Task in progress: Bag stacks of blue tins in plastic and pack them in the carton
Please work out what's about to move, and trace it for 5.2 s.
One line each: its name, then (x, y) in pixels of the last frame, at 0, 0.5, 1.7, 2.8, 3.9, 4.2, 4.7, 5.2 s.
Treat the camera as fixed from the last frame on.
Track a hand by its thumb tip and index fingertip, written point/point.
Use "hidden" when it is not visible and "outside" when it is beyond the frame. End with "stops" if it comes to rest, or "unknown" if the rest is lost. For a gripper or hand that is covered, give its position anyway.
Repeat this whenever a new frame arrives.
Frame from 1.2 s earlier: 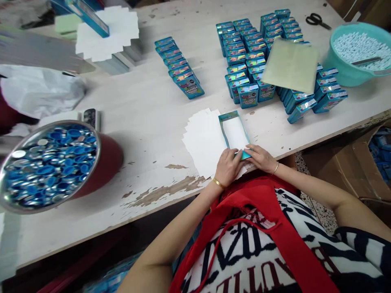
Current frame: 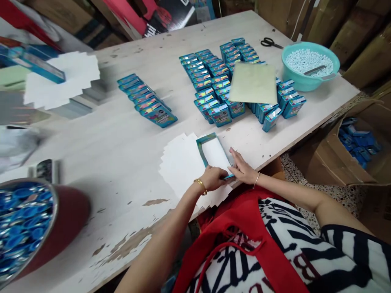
blue cardboard display tray: (216, 157) (214, 152) (224, 137) (239, 145) (235, 151) (236, 153) (234, 154) (230, 150)
bunch of three blue tins: (206, 104) (206, 104) (206, 104) (216, 108) (232, 124) (227, 120) stops
bunch of three blue tins: (202, 83) (202, 83) (202, 83) (202, 83) (202, 83) (205, 88) (206, 90) hidden
left hand: (228, 180)/(223, 183) (224, 176)/(225, 177) (230, 167)/(227, 170) (226, 118)/(203, 98) (233, 137)/(227, 106) (213, 106)/(205, 74) (210, 103)/(202, 76) unknown
right hand: (229, 171)/(227, 149) (225, 168)/(227, 152) (229, 161)/(236, 159) (247, 153)/(254, 141) (249, 154)/(247, 142) (248, 154)/(246, 143) (248, 155)/(246, 143) (245, 152)/(243, 139)

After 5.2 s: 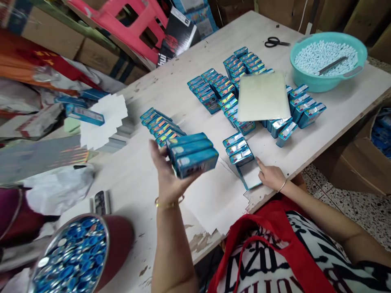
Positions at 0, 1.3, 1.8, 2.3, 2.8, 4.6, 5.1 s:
clear plastic bag: hidden (267, 97) (261, 94) (263, 96) (300, 140) (277, 153) (246, 175)
right hand: (261, 172)/(258, 156) (265, 124)/(263, 114) (263, 104)/(265, 102) (265, 94)/(266, 98) (287, 165)/(293, 159) (266, 169)/(262, 167) (256, 184)/(246, 174)

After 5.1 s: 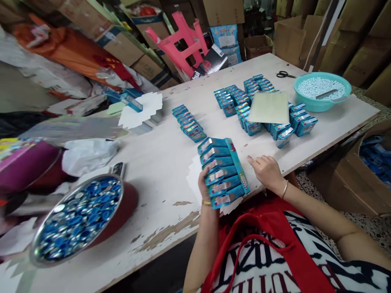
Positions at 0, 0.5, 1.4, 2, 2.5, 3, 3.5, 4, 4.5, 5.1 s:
blue cardboard display tray: hidden (192, 243) (217, 216) (205, 233) (215, 219) (216, 214) (217, 203) (219, 199) (215, 200) (210, 204)
bunch of three blue tins: hidden (166, 231) (206, 198) (191, 215) (206, 199) (208, 195) (210, 185) (216, 182) (209, 182) (206, 186)
bunch of three blue tins: hidden (186, 271) (216, 237) (207, 255) (215, 236) (217, 229) (220, 218) (220, 215) (217, 214) (210, 219)
clear plastic bag: (247, 153) (206, 183) (207, 178) (207, 175) (205, 168) (202, 167) (203, 164) (206, 162) (206, 160) (201, 163)
right hand: (254, 166)/(247, 158) (219, 182)/(214, 183) unknown

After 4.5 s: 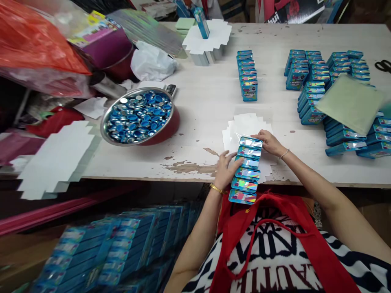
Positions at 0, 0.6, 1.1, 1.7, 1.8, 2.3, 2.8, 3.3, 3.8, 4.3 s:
blue cardboard display tray: (246, 171) (242, 172) (242, 172) (242, 172) (242, 172) (242, 172) (242, 172) (242, 172) (239, 181) (235, 183)
bunch of three blue tins: (249, 152) (245, 155) (245, 155) (245, 155) (245, 155) (245, 155) (245, 155) (245, 155) (239, 162) (224, 170)
bunch of three blue tins: (244, 186) (238, 187) (238, 187) (238, 187) (238, 187) (238, 187) (238, 187) (238, 187) (239, 197) (246, 195)
clear plastic bag: (253, 129) (250, 130) (250, 127) (248, 125) (247, 127) (246, 134) (247, 130) (248, 134) (237, 163) (232, 178)
left hand: (237, 158)/(235, 154) (238, 137)/(235, 141) (236, 138)/(230, 146) (234, 146)/(231, 154) (234, 146)/(231, 155) (233, 153)/(234, 155) (233, 152)/(233, 155) (233, 158)/(229, 163) (227, 189)/(223, 195) (245, 217)/(244, 219)
right hand: (255, 141)/(249, 139) (263, 141)/(263, 145) (263, 142)/(263, 148) (260, 153)/(263, 155) (262, 152)/(264, 155) (261, 157)/(262, 162) (261, 157)/(262, 160) (259, 164)/(260, 167) (259, 188)/(261, 192) (265, 195)/(272, 198)

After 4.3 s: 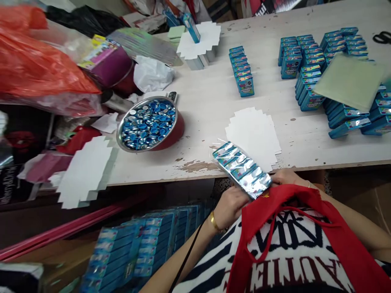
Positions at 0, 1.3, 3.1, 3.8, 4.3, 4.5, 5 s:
blue cardboard display tray: (241, 170) (256, 146) (156, 211) (124, 260) stops
bunch of three blue tins: (229, 158) (241, 147) (144, 224) (117, 274) stops
bunch of three blue tins: (253, 180) (272, 138) (165, 188) (124, 240) stops
clear plastic bag: (239, 168) (255, 144) (164, 198) (122, 256) stops
left hand: (254, 200)/(254, 203) (219, 150)/(224, 157) (92, 265)/(106, 266) outside unknown
right hand: (272, 181)/(279, 183) (294, 135)/(293, 144) unknown

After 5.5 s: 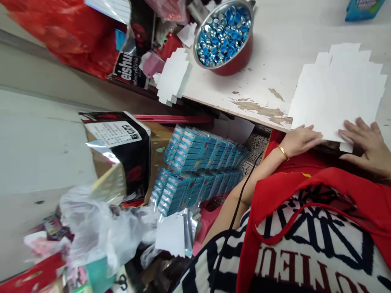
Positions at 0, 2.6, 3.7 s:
flat white cardboard tray blank: (336, 96) (343, 107) (339, 109)
left hand: (321, 143)/(323, 139) (320, 146)/(327, 147) (233, 154)/(229, 152)
right hand: (339, 154)/(336, 131) (374, 158)/(369, 155) (368, 155)/(363, 150)

